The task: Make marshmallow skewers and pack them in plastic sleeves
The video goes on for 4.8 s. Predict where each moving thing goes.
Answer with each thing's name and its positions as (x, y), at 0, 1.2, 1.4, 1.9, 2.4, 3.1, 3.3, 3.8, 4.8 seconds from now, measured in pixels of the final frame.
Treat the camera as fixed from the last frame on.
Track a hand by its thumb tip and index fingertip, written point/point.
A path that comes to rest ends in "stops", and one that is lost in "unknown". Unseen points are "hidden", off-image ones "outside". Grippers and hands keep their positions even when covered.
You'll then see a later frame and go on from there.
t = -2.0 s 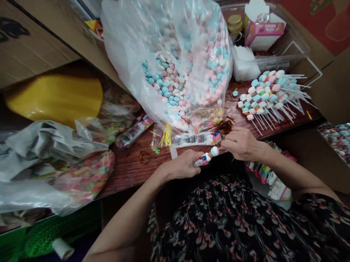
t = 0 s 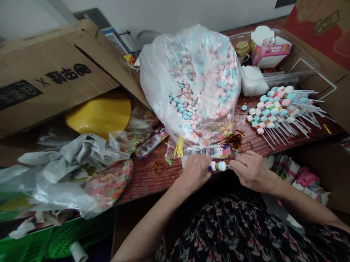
pastel marshmallow skewer: (214, 167) (204, 151) (201, 152) (197, 152) (192, 151) (201, 150) (201, 148) (200, 142) (206, 166)
clear printed plastic sleeve: (208, 167) (194, 148) (192, 149) (191, 150) (186, 148) (197, 148) (198, 145) (198, 140) hidden
left hand: (209, 167)/(210, 166) (177, 132)/(184, 145) (174, 136)/(185, 146) (184, 141)/(192, 149) (188, 142)/(192, 145) (203, 143)/(205, 149) (207, 146)/(210, 147) (212, 148)/(216, 151) (223, 176)/(218, 180)
right hand: (234, 166)/(233, 170) (221, 159)/(217, 158) (217, 160)/(214, 161) (210, 159)/(210, 165) (214, 164)/(213, 170) (218, 157)/(215, 160) (218, 157)/(215, 159) (216, 156)/(212, 156) (226, 170)/(224, 169)

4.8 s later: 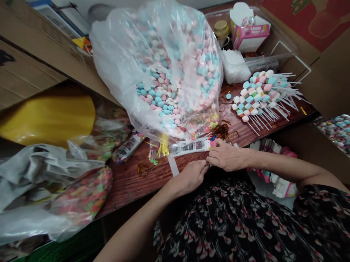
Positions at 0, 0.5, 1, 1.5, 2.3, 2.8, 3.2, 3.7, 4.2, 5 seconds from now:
pastel marshmallow skewer: (193, 162) (198, 174) hidden hidden hidden hidden (201, 148) (199, 149) (201, 140) (194, 129)
clear printed plastic sleeve: hidden hidden hidden hidden hidden hidden (203, 145) (200, 146) (201, 136) (194, 125)
gold twist tie: hidden hidden hidden hidden hidden hidden hidden hidden (225, 118) (208, 134)
left hand: (212, 169)/(208, 175) (206, 166)/(208, 175) (208, 173)/(206, 179) (206, 166)/(204, 170) (197, 169)/(198, 174) (196, 170)/(201, 172) (196, 163)/(197, 170) (196, 163)/(197, 169) (200, 157)/(201, 160) (198, 146)/(201, 149)
right hand: (215, 163)/(213, 162) (210, 163)/(211, 162) (210, 167)/(210, 167) (208, 162)/(208, 161) (201, 166)/(193, 166) (202, 167)/(191, 164) (232, 122)/(229, 124) (226, 119)/(223, 119) (233, 115)/(228, 114) (210, 142)/(202, 138)

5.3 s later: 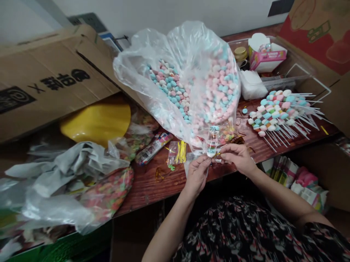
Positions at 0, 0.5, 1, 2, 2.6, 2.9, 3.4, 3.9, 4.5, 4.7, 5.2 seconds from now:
pastel marshmallow skewer: (213, 143) (208, 144) (216, 142) (216, 146) (217, 145) (214, 145) (215, 146) (217, 144) (218, 148) (213, 143) (209, 151)
clear printed plastic sleeve: (213, 139) (208, 141) (217, 138) (218, 141) (218, 140) (216, 140) (217, 141) (218, 139) (219, 144) (214, 139) (210, 146)
gold twist tie: (218, 153) (215, 157) (214, 158) (211, 158) (210, 157) (207, 157) (207, 158) (209, 157) (220, 175) (220, 175) hidden
left hand: (212, 159)/(214, 162) (208, 159)/(211, 164) (212, 161)/(215, 163) (212, 161)/(213, 167) (212, 161)/(214, 166) (210, 161)/(213, 167) (210, 162)/(212, 168) (212, 162)/(214, 167) (213, 162)/(215, 165) (211, 157)/(213, 160) (203, 165)/(206, 169)
right hand: (221, 155)/(219, 155) (221, 161)/(218, 163) (217, 160)/(206, 158) (218, 161)/(219, 163) (217, 161)/(218, 165) (216, 162)/(213, 162) (219, 161)/(218, 166) (221, 161)/(218, 162) (243, 151)/(238, 149) (248, 147)/(242, 144) (223, 168)/(222, 170)

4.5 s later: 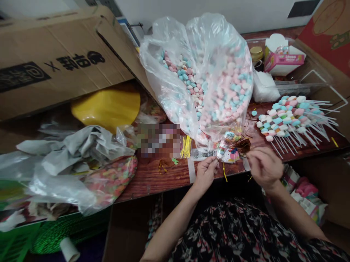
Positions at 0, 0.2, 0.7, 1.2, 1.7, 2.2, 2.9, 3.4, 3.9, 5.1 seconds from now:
pastel marshmallow skewer: (225, 146) (220, 141) (215, 148) (207, 142) (207, 145) (218, 140) (223, 144) (233, 147) (240, 161) (227, 138)
clear printed plastic sleeve: (226, 142) (222, 137) (217, 143) (208, 138) (209, 140) (220, 136) (225, 140) (235, 144) (243, 159) (228, 136)
gold twist tie: hidden (248, 137) hidden hidden hidden hidden (218, 159) (223, 159) (224, 164) (223, 154)
left hand: (218, 159)/(219, 163) (217, 154)/(218, 157) (209, 161)/(210, 165) (205, 158)/(206, 159) (204, 161)/(206, 165) (213, 159)/(215, 162) (215, 157)/(215, 166) (223, 159)/(222, 166) (228, 169)/(224, 179) (223, 168)/(226, 168)
right hand: (251, 152)/(247, 150) (255, 149)/(250, 145) (227, 166)/(225, 168) (231, 159)/(229, 161) (222, 162)/(221, 165) (217, 156)/(211, 158) (220, 162)/(220, 164) (226, 160)/(230, 164) (230, 169)/(229, 172) (230, 146)/(231, 151)

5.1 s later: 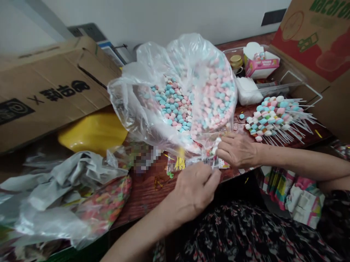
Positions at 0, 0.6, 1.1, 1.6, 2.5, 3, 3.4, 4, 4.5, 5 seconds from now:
pastel marshmallow skewer: (216, 148) (216, 150) (202, 183) hidden hidden hidden hidden hidden hidden hidden
clear printed plastic sleeve: (217, 146) (217, 149) (201, 183) hidden hidden hidden hidden hidden hidden hidden
pastel marshmallow skewer: hidden hidden hidden hidden hidden hidden hidden (256, 142) (243, 159) (239, 161)
clear printed plastic sleeve: hidden hidden hidden (207, 160) (213, 157) (214, 155) (212, 155) (214, 155) (215, 158) (213, 158)
left hand: (214, 178)/(218, 178) (216, 159)/(219, 146) (202, 193)/(212, 182) (158, 241)/(162, 238) (210, 161)/(213, 159) (213, 161)/(214, 160) (212, 160)/(213, 162) (216, 161)/(217, 162) (213, 161)/(213, 162) (213, 161)/(210, 164)
right hand: (219, 156)/(221, 159) (219, 155)/(220, 159) (208, 186)/(210, 186) (236, 186)/(236, 189) (264, 160)/(259, 162) (278, 129)/(278, 127) (278, 128)/(276, 127) (272, 154)/(269, 151) (264, 166)/(260, 166) (261, 166)/(256, 166)

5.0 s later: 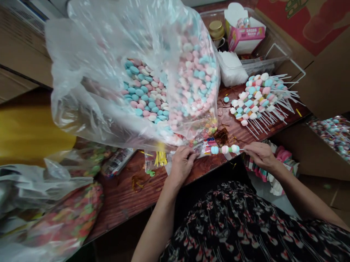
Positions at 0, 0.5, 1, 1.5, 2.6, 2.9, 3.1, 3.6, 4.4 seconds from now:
pastel marshmallow skewer: (225, 149) (222, 150) (212, 151) (212, 154) (200, 160) (200, 159) (199, 158) (201, 164) (207, 161)
clear printed plastic sleeve: (197, 150) (197, 152) (197, 152) (202, 157) (194, 162) (196, 161) (195, 161) (195, 169) (204, 163)
left hand: (197, 153)/(194, 157) (196, 154)/(196, 158) (197, 156)/(200, 147) (207, 162)/(209, 152) (207, 165)/(199, 164) (207, 164)/(203, 162) (204, 164)/(200, 160) (208, 173)/(201, 171) (223, 171)/(219, 159)
right hand: (247, 152)/(242, 152) (248, 151)/(240, 150) (236, 151)/(229, 150) (237, 150)/(228, 150) (221, 155)/(221, 155) (215, 156)/(216, 156) (215, 153)/(216, 153) (219, 156)/(219, 157) (213, 159)/(215, 157)

